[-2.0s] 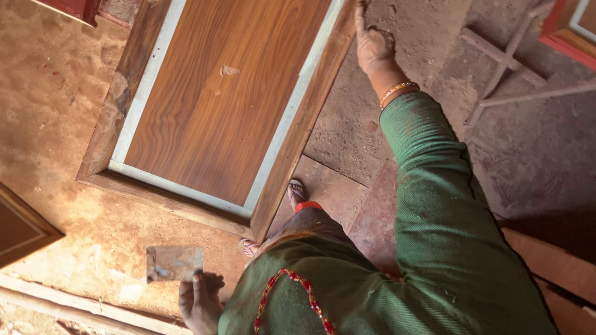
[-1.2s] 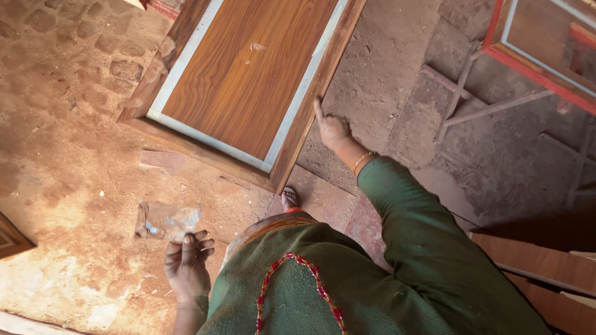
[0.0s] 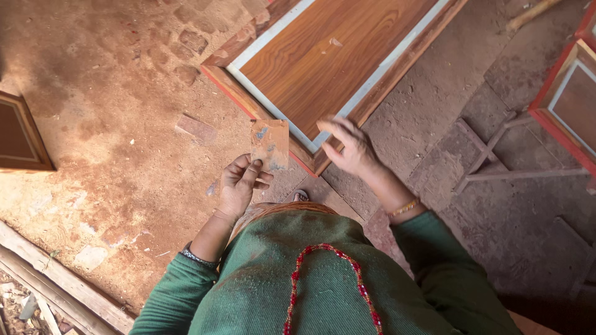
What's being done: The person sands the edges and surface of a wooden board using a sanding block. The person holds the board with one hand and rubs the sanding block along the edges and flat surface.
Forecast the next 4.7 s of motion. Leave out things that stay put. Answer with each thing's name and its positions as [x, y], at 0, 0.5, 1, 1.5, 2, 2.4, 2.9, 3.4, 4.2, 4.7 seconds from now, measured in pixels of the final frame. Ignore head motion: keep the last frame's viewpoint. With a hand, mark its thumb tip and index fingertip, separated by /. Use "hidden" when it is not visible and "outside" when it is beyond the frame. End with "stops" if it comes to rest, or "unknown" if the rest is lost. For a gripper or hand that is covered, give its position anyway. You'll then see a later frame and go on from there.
flat putty-stained metal scraper: [270, 145] [266, 144] [262, 144] [186, 162] [189, 168] [197, 169] [186, 185] [201, 174] [212, 168] [226, 170]
left hand: [257, 161]/[263, 165] [249, 160]/[251, 164] [245, 158]/[249, 160] [182, 185]/[185, 188] [187, 189]/[190, 193] [193, 189]/[194, 194] [182, 204]/[186, 208] [195, 191]/[195, 196] [209, 187]/[211, 191] [217, 190]/[225, 190]
right hand: [324, 143]/[323, 125] [285, 124]/[270, 116] [282, 123]/[282, 116] [322, 134]/[309, 130] [322, 145]/[311, 133] [322, 144]/[301, 124] [315, 142]/[303, 119] [313, 149]/[304, 128] [306, 146]/[296, 131] [215, 150]/[198, 147]

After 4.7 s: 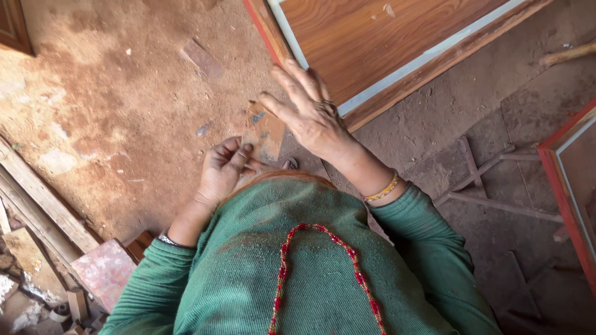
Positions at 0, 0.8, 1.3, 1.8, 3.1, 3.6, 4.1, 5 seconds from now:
flat putty-stained metal scraper: [264, 133] [278, 129] [256, 100] [258, 126] [270, 120] [307, 126] [315, 130] [298, 115]
left hand: [248, 150]/[255, 153] [267, 133]/[271, 131] [242, 119]/[248, 117] [245, 145]/[247, 149] [258, 139]/[257, 145] [287, 142]/[294, 141] [299, 149]/[307, 149] [275, 127]/[279, 127]
right hand: [282, 113]/[266, 102] [298, 104]/[295, 95] [379, 73]/[363, 74] [366, 116]/[357, 120] [366, 169]/[362, 140] [359, 139]/[367, 105] [322, 154]/[333, 107] [317, 138]/[321, 94]

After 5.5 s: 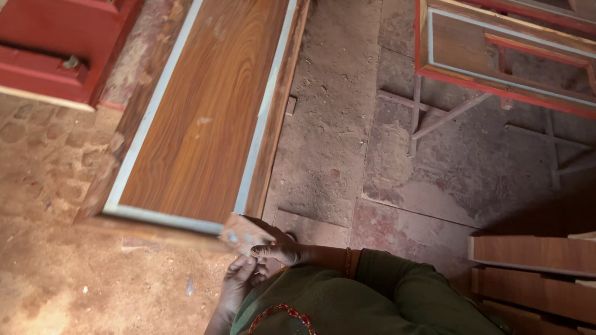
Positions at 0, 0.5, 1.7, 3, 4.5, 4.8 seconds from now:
flat putty-stained metal scraper: [246, 235] [338, 178] [322, 155] [253, 106] [94, 60] [91, 11]
left hand: [251, 259]/[257, 256] [295, 206]/[306, 208] [173, 247]/[149, 234] [186, 217]/[156, 215] [189, 216]/[152, 215] [182, 217]/[146, 214]
right hand: [255, 252]/[240, 222] [350, 168]/[341, 156] [330, 158]/[320, 156] [254, 111]/[244, 99] [106, 60]/[98, 69] [85, 19]/[69, 13]

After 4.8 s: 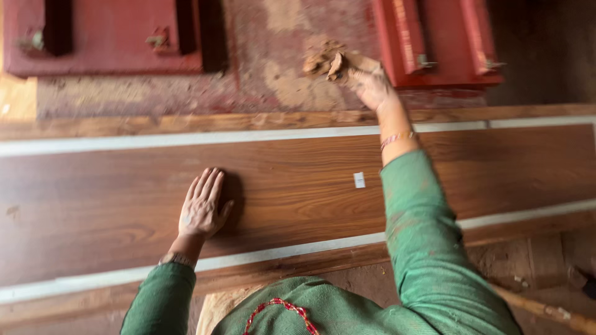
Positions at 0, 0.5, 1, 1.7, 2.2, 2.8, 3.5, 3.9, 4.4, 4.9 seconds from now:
flat putty-stained metal scraper: [358, 68] [357, 149] [343, 227] [393, 217] [403, 223] [400, 206] [400, 216] [400, 213] [393, 215] [404, 207]
left hand: [230, 201]/[219, 172] [235, 185]/[223, 159] [243, 170]/[231, 146] [233, 163]/[215, 146] [225, 149]/[210, 130] [228, 138]/[213, 119] [207, 144]/[192, 126] [204, 141]/[188, 124] [202, 136]/[186, 117] [207, 131]/[191, 114]
right hand: [351, 68]/[348, 55] [364, 155]/[355, 140] [348, 236]/[343, 213] [398, 223]/[397, 200] [408, 229]/[407, 202] [409, 216]/[406, 189] [406, 222]/[405, 204] [405, 221]/[405, 206] [399, 220]/[394, 200] [410, 215]/[405, 190]

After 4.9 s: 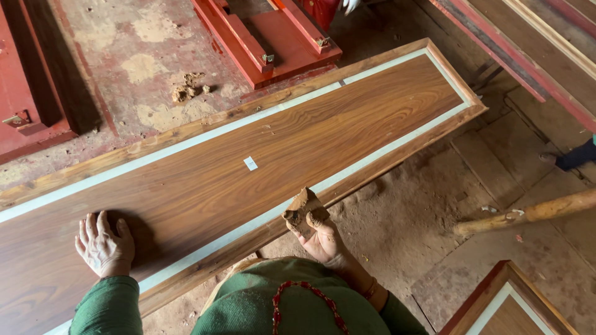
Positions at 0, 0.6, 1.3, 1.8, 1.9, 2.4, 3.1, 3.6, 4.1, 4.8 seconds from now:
flat putty-stained metal scraper: [305, 210] [303, 216] [314, 212] [314, 212] [314, 213] [322, 233] [333, 219] [395, 191] [431, 175] [455, 165]
left hand: [122, 220]/[103, 211] [126, 218]/[107, 207] [127, 219]/[108, 209] [141, 219]/[128, 208] [140, 219]/[129, 208] [143, 224]/[131, 211] [167, 208]/[151, 195] [282, 176]/[274, 156] [288, 177]/[279, 163] [282, 182]/[272, 174]
right hand: [311, 215]/[302, 196] [310, 216]/[301, 203] [319, 214]/[310, 202] [319, 218]/[317, 212] [319, 220]/[316, 212] [326, 240]/[321, 229] [339, 221]/[330, 210] [401, 195]/[396, 177] [434, 183]/[436, 174] [458, 165]/[448, 163]

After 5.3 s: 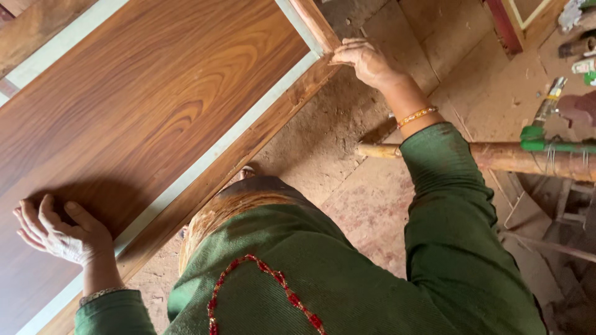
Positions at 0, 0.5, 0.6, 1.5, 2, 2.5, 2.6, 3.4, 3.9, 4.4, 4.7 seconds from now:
flat putty-stained metal scraper: [336, 60] [339, 67] [342, 72] [313, 76] [308, 88] [290, 90] [293, 97] [265, 105] [261, 108] [257, 128] [240, 133]
left hand: [66, 205]/[50, 199] [66, 210]/[52, 203] [70, 210]/[57, 203] [60, 208]/[46, 202] [62, 206]/[47, 200] [62, 211]/[46, 205] [67, 212]/[51, 205] [59, 206]/[46, 199] [60, 206]/[48, 201] [63, 207]/[51, 199] [52, 204]/[40, 199]
right hand: [346, 56]/[334, 60] [350, 62]/[335, 66] [351, 60]/[335, 66] [319, 67]/[308, 73] [315, 75]/[301, 83] [300, 81]/[286, 90] [299, 81]/[286, 90] [268, 98]/[260, 109] [266, 100]/[259, 113] [262, 122]/[257, 129] [243, 131]/[237, 131]

